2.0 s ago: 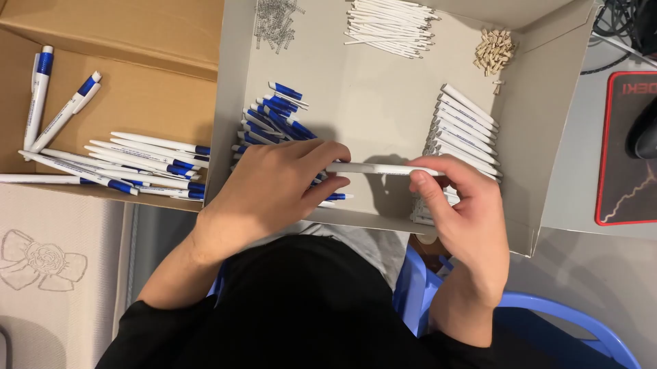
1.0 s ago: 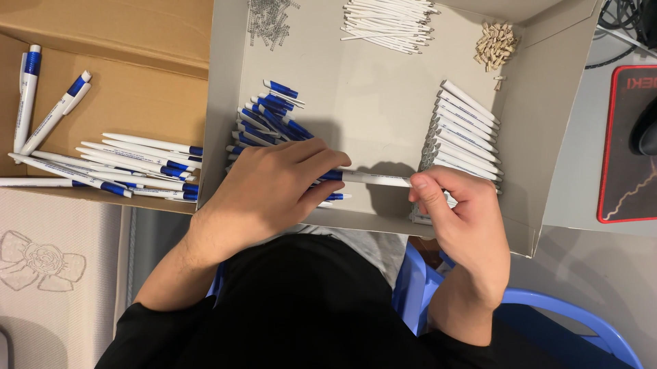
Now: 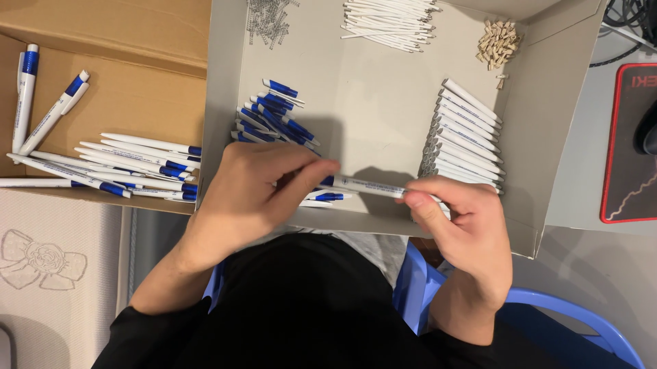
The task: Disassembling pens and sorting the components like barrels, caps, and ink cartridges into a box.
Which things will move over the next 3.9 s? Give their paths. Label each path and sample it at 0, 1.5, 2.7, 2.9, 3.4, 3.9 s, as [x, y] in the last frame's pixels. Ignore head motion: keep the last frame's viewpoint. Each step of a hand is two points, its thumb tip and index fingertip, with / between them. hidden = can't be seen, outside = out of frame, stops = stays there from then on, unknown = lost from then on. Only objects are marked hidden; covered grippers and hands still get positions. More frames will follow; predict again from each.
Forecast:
white pen barrel: [382, 190] [385, 179] [391, 175] [390, 180] stops
left hand: [333, 167]/[302, 193] [336, 177]/[337, 163] [341, 179]/[339, 166] stops
right hand: [409, 193]/[404, 200] [417, 175]/[413, 201] [422, 174]/[410, 181] [420, 173]/[418, 210] [418, 174]/[414, 205] [411, 179]/[405, 197]

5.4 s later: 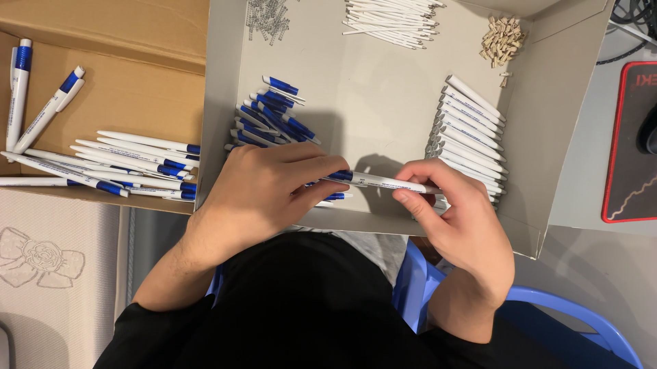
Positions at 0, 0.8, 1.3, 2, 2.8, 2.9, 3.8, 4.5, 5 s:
white pen barrel: [398, 184] [396, 188] [399, 193] [401, 183] [418, 192] [422, 195] [429, 218] [424, 204] [419, 200]
blue pen cap with white clip: [339, 175] [340, 178] [342, 179] [338, 171] [347, 202] [349, 200] [353, 196] [364, 175] [364, 187]
left hand: [345, 183]/[342, 172] [343, 183]/[340, 173] [343, 184]/[340, 174] [345, 181]/[340, 162] [339, 207]/[359, 185] [338, 203]/[360, 182] [349, 204]/[350, 187] [364, 202]/[360, 158] [357, 180]/[364, 167]
right hand: [399, 190]/[399, 186] [400, 192]/[393, 189] [393, 198]/[395, 193] [402, 188]/[396, 181] [414, 202]/[399, 183] [417, 208]/[413, 193] [403, 191]/[353, 193] [385, 190]/[362, 182] [375, 203]/[356, 200]

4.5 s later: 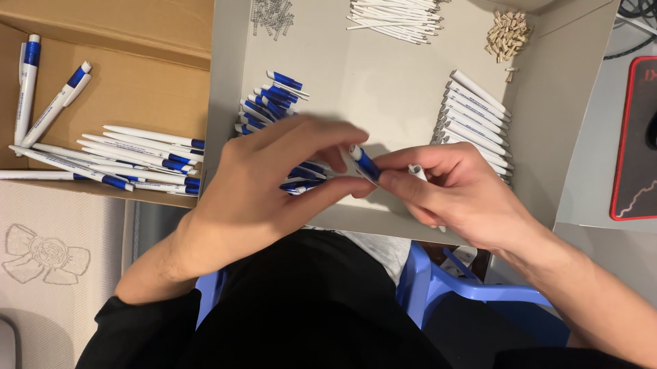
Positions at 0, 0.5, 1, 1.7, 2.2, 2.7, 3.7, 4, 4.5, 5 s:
white pen barrel: [427, 195] [421, 190] [428, 186] [514, 109] [534, 93] [440, 156] [379, 195] [413, 188] [485, 180] [472, 174]
blue pen cap with white clip: [365, 164] [365, 176] [347, 161] [267, 165] hidden hidden hidden hidden hidden hidden
small beige pen plunger: hidden hidden [378, 175] [502, 58] hidden hidden hidden hidden hidden hidden
thin white ink cartridge: hidden hidden hidden hidden hidden hidden hidden [385, 187] [397, 180] [397, 162]
small metal spring: hidden hidden hidden hidden hidden hidden hidden hidden [430, 180] [429, 160]
left hand: [366, 189]/[361, 144] [358, 166]/[366, 153] [339, 164]/[339, 152] [254, 163]/[226, 185] [263, 172]/[244, 176] [310, 180]/[314, 168] [351, 205]/[364, 189] [345, 196]/[361, 183] [344, 185]/[357, 177] [342, 172]/[352, 167]
right hand: [387, 180]/[364, 173] [377, 193]/[358, 191] [379, 187]/[362, 185] [518, 50]/[508, 52] [564, 29]/[537, 29] [438, 175]/[408, 143] [387, 192]/[391, 186] [417, 182]/[422, 171] [473, 178]/[486, 168] [482, 185]/[474, 165]

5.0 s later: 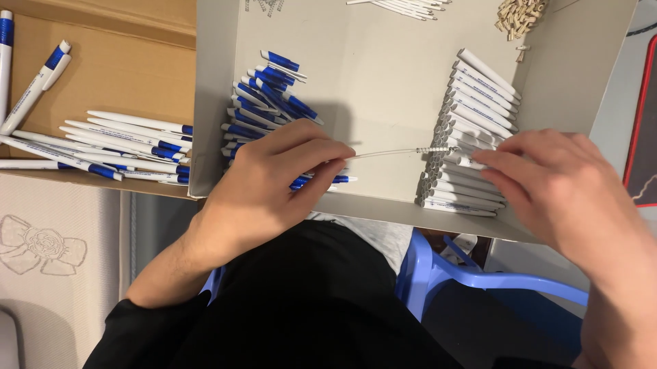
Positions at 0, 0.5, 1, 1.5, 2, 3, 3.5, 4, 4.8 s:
thin white ink cartridge: [397, 152] [396, 148] [409, 170] [376, 138] [379, 94] [383, 27] [383, 27] [383, 25] hidden
small metal spring: [432, 150] [432, 142] [447, 169] [457, 163] [451, 168] [429, 150] hidden hidden hidden
white and blue ballpoint pen: [33, 89] [33, 89] [33, 89] [33, 89] [33, 89] [33, 89] [33, 89] [24, 97] [18, 102]
left hand: [339, 163]/[349, 157] [339, 162]/[349, 156] [346, 174]/[357, 170] [313, 139]/[315, 142] outside/[316, 12] [410, 160]/[411, 143] [274, 11]/[289, 25] unknown
right hand: [487, 176]/[479, 154] [477, 178]/[476, 164] [489, 163]/[471, 176] [466, 164]/[469, 166] [461, 176]/[455, 171] [439, 162]/[438, 155] [425, 115]/[412, 88] [396, 82]/[379, 54] [413, 120]/[396, 89]

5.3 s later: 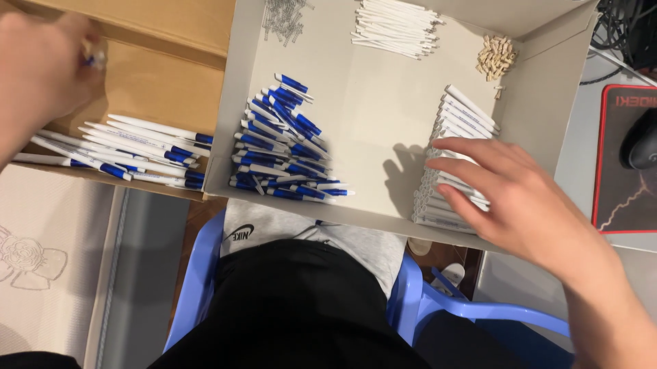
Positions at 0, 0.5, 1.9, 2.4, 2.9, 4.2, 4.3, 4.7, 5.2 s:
white and blue ballpoint pen: [90, 59] [61, 145] [416, 174] [410, 167] [411, 171] [408, 179] [410, 175] [412, 170] [415, 170]
left hand: [90, 59]/[90, 40] [128, 209]/[185, 185] [363, 177]/[355, 167] [362, 174]/[358, 154] [363, 175]/[360, 162] [356, 190]/[349, 190] [359, 185]/[356, 182] [357, 167]/[359, 160] [355, 155]/[373, 158]
right hand: [443, 190]/[430, 166] [491, 198]/[484, 174] [450, 176]/[449, 213] [449, 180]/[435, 207] [449, 178]/[448, 212] [449, 186]/[444, 207] [450, 185]/[444, 205] [433, 193]/[418, 187] [439, 191]/[419, 188]

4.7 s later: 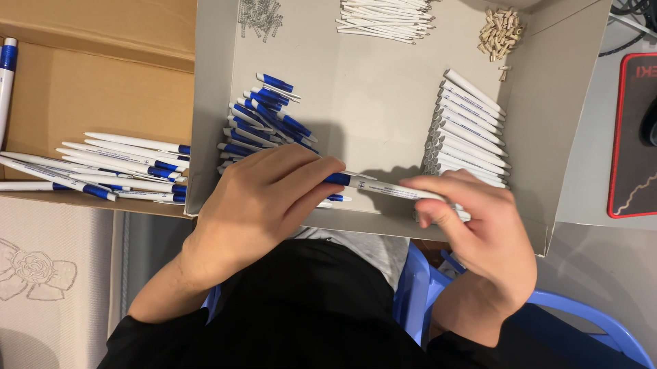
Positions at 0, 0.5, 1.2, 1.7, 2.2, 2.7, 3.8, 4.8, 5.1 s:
white and blue ballpoint pen: [388, 190] [389, 191] [387, 203] [380, 179] stops
left hand: [334, 180]/[336, 171] [331, 166]/[350, 170] [347, 209]/[324, 216] [334, 178]/[336, 168] stops
right hand: [423, 198]/[408, 191] [429, 196]/[410, 192] [427, 203]/[416, 203] [428, 184]/[414, 181] [428, 182]/[426, 184] [431, 181]/[427, 193] [429, 180]/[427, 192] [437, 175]/[428, 202] [422, 184]/[425, 179]

